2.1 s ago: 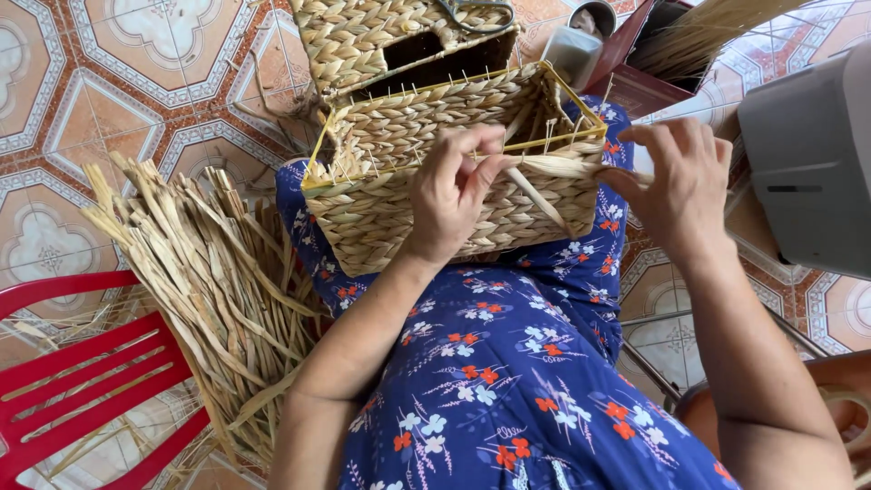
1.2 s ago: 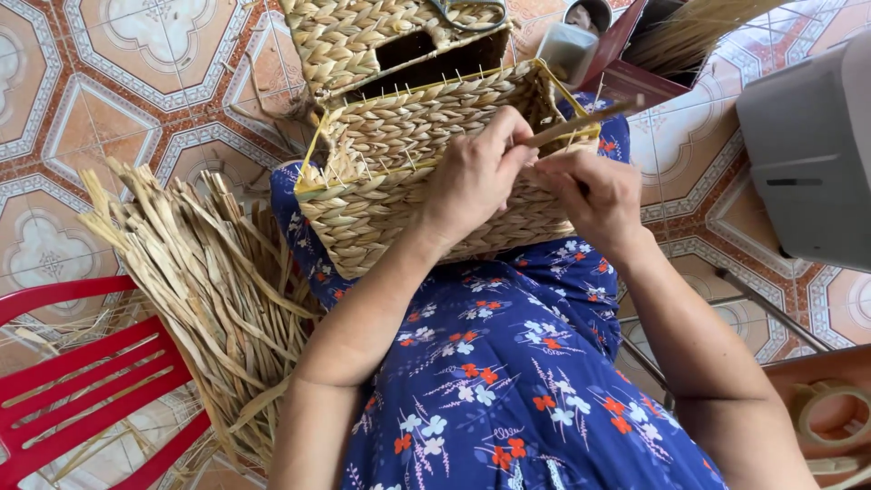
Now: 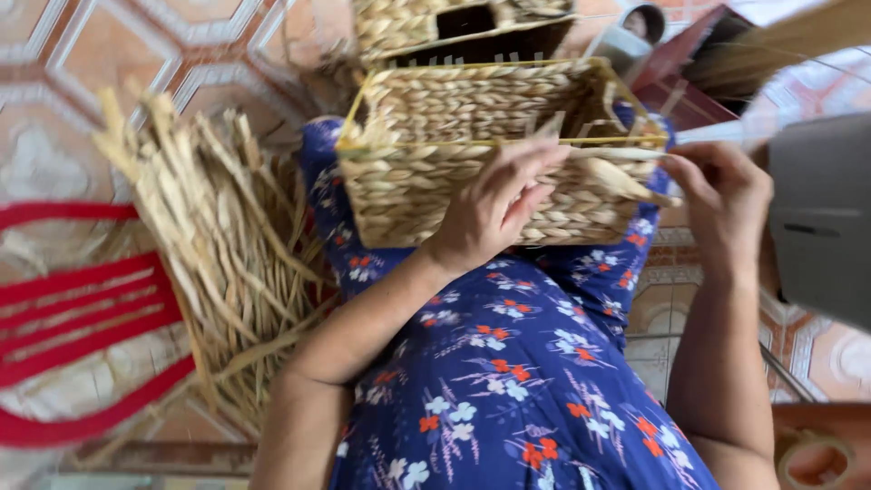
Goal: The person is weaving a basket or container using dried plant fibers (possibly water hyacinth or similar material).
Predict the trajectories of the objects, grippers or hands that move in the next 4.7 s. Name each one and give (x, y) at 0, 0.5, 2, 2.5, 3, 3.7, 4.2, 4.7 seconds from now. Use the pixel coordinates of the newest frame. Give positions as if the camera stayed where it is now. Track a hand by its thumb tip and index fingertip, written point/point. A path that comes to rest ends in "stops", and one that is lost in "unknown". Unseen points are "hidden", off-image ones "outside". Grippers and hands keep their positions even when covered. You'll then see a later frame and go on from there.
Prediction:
woven basket with yellow wire frame: (497, 157) (477, 152) (477, 152) (486, 152) (480, 147) stops
long dried fiber strand: hidden hidden hidden hidden (601, 158) (604, 165) (719, 189) (618, 150)
left hand: (549, 187)/(555, 147) (277, 206)/(270, 201) (587, 253)/(613, 229) (587, 163)/(583, 144) (558, 166)/(565, 159) (576, 150)/(569, 145) (600, 158)/(601, 147) (598, 157)/(601, 149)
right hand: (669, 164)/(673, 159) (699, 175)/(698, 170) (609, 237)/(605, 229) outside (604, 159)/(616, 139) (596, 193)/(624, 181) (640, 153)/(653, 143) (632, 150)/(635, 149)

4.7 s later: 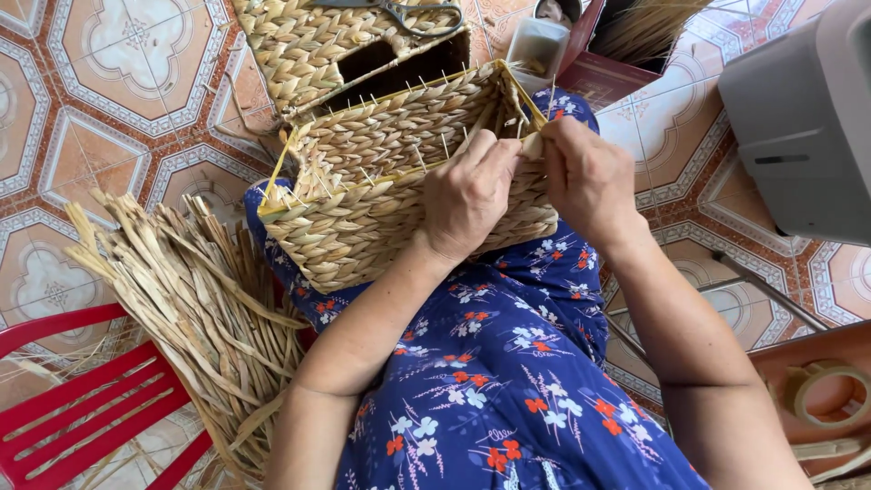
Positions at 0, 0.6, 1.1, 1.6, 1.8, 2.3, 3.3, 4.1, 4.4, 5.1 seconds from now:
long dried fiber strand: (533, 144) (658, 70) (601, 92) (587, 142) (573, 140) (607, 162) (585, 73) (574, 125) (577, 125) (504, 79)
left hand: (517, 155)/(515, 148) (506, 148)/(503, 147) (523, 152)/(514, 146) (525, 150)/(529, 139) (506, 154)/(500, 125) (520, 156)/(519, 144) (540, 186)/(541, 174) (546, 171)/(531, 162) (546, 179)/(534, 162) (530, 165)/(513, 98)
right hand: (547, 140)/(549, 139) (568, 163)/(569, 159) (529, 190)/(532, 184) (567, 144)/(577, 139) (564, 141)/(574, 134) (567, 185)/(564, 164) (552, 171)/(544, 151) (553, 137)/(547, 133) (551, 139)/(546, 138) (561, 120)/(561, 124)

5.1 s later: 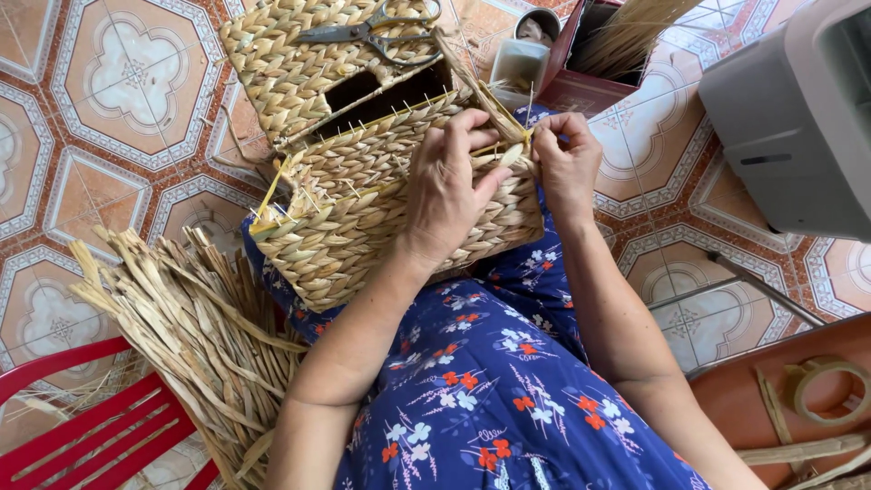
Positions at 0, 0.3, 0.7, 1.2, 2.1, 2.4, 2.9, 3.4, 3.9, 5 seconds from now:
woven basket with yellow wire frame: (397, 197) (399, 195) (399, 197) (398, 198) (397, 204) (397, 203) (398, 192) (365, 202) (447, 249) (390, 302)
long dried fiber strand: (479, 93) (433, 108) (586, 84) (602, 216) (649, 126) (625, 126) (579, 134) (529, 147) (476, 350) (445, 389)
left hand: (509, 173)/(485, 111) (509, 170)/(498, 139) (509, 173)/(503, 145) (506, 177)/(503, 146) (494, 161)/(494, 135) (518, 157)/(524, 113) (561, 149)/(540, 108) (466, 140)/(469, 109) (317, 281)/(311, 276) (318, 311)/(310, 306)
right hand: (539, 127)/(539, 131) (548, 136)/(546, 130) (546, 129)/(550, 134) (584, 117)/(581, 112) (747, 99)/(721, 99) (603, 163)/(576, 173) (541, 121)/(544, 112) (549, 167)/(546, 146) (553, 262)/(552, 216) (372, 329)/(351, 325)

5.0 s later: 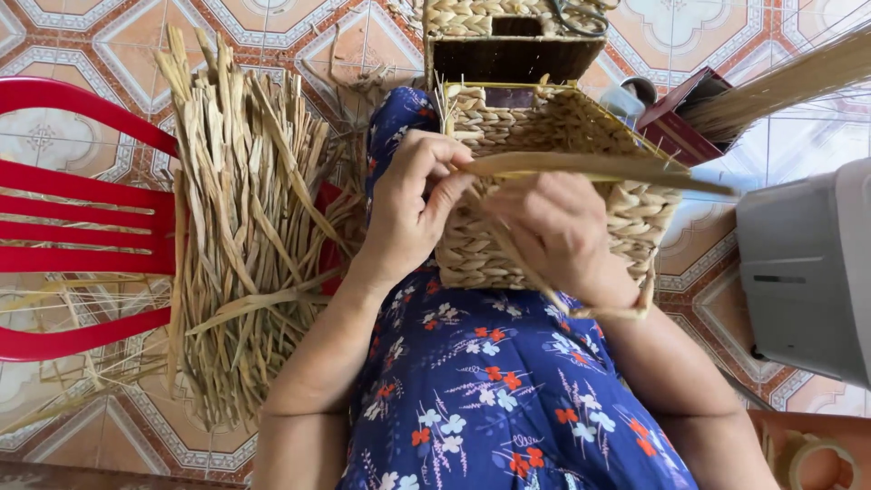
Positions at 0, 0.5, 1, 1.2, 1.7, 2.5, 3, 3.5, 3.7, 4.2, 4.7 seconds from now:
woven basket with yellow wire frame: (547, 188) (547, 182) (554, 175) (547, 180) (544, 175) (541, 168) (546, 167) (554, 168) (553, 170) (559, 172) (560, 175)
long dried fiber strand: (551, 293) (603, 321) (563, 337) (666, 178) (588, 243) (625, 223) (688, 227) (616, 144) (625, 170) (527, 149) (555, 138)
left hand: (469, 166)/(463, 159) (497, 184)/(499, 167) (484, 169)/(487, 161) (504, 206)/(504, 173) (486, 216)/(493, 200) (486, 219)/(497, 201) (489, 226)/(500, 213) (492, 224)/(498, 210) (493, 223)/(495, 211) (488, 232)/(484, 223) (505, 234)/(486, 223)
right hand: (497, 214)/(493, 194) (536, 225)/(555, 176) (525, 276)/(508, 250) (670, 177)/(652, 189) (567, 200)/(561, 197) (620, 219)/(627, 217) (708, 222)/(737, 235) (578, 125)/(549, 122) (525, 172)/(482, 168) (541, 72)/(553, 69) (593, 69)/(550, 49)

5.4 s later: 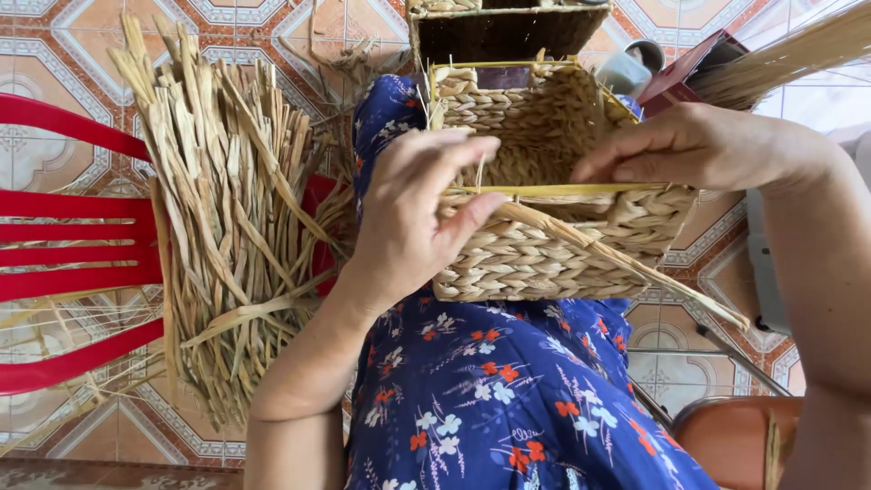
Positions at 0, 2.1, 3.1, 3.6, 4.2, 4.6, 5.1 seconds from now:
long dried fiber strand: (599, 177) (616, 215) (571, 218) (541, 222) hidden hidden hidden
left hand: (495, 192)/(484, 144) (494, 210)/(488, 195) (506, 203)/(494, 191) (499, 206)/(493, 193) (463, 170)/(502, 177) (483, 189)/(503, 189) (481, 187)/(500, 191)
right hand: (624, 181)/(591, 180) (696, 248)/(696, 235) (585, 229)/(575, 198) (557, 239)/(535, 202) (555, 235)/(511, 205) (514, 221)/(521, 201) (503, 214)/(521, 203)

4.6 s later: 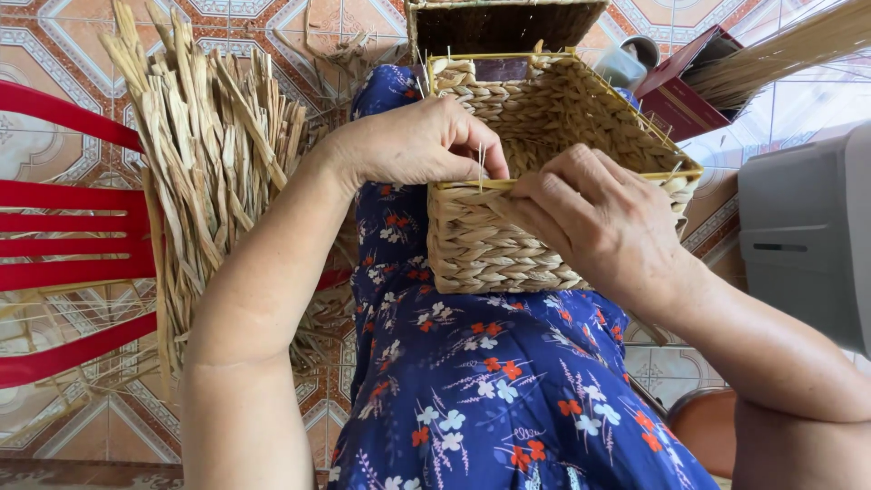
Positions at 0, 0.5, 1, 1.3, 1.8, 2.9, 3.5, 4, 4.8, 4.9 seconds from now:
long dried fiber strand: hidden hidden (590, 243) (477, 156) (356, 122) (395, 141) stops
left hand: (483, 183)/(502, 183) (480, 181)/(499, 185) (490, 191)/(502, 192) (430, 102)/(422, 100) (210, 42)/outside (507, 208)/(482, 103) (465, 210)/(486, 180) (477, 215)/(489, 194) (489, 200)/(480, 192) (487, 195)/(475, 197)
right hand: (514, 213)/(521, 193) (503, 207)/(521, 195) (545, 204)/(527, 169) (550, 208)/(530, 190) (538, 216)/(521, 191) (513, 184)/(510, 157) (487, 69)/(472, 56) (513, 162)/(495, 153) (496, 184)/(486, 176) (495, 182)/(485, 169)

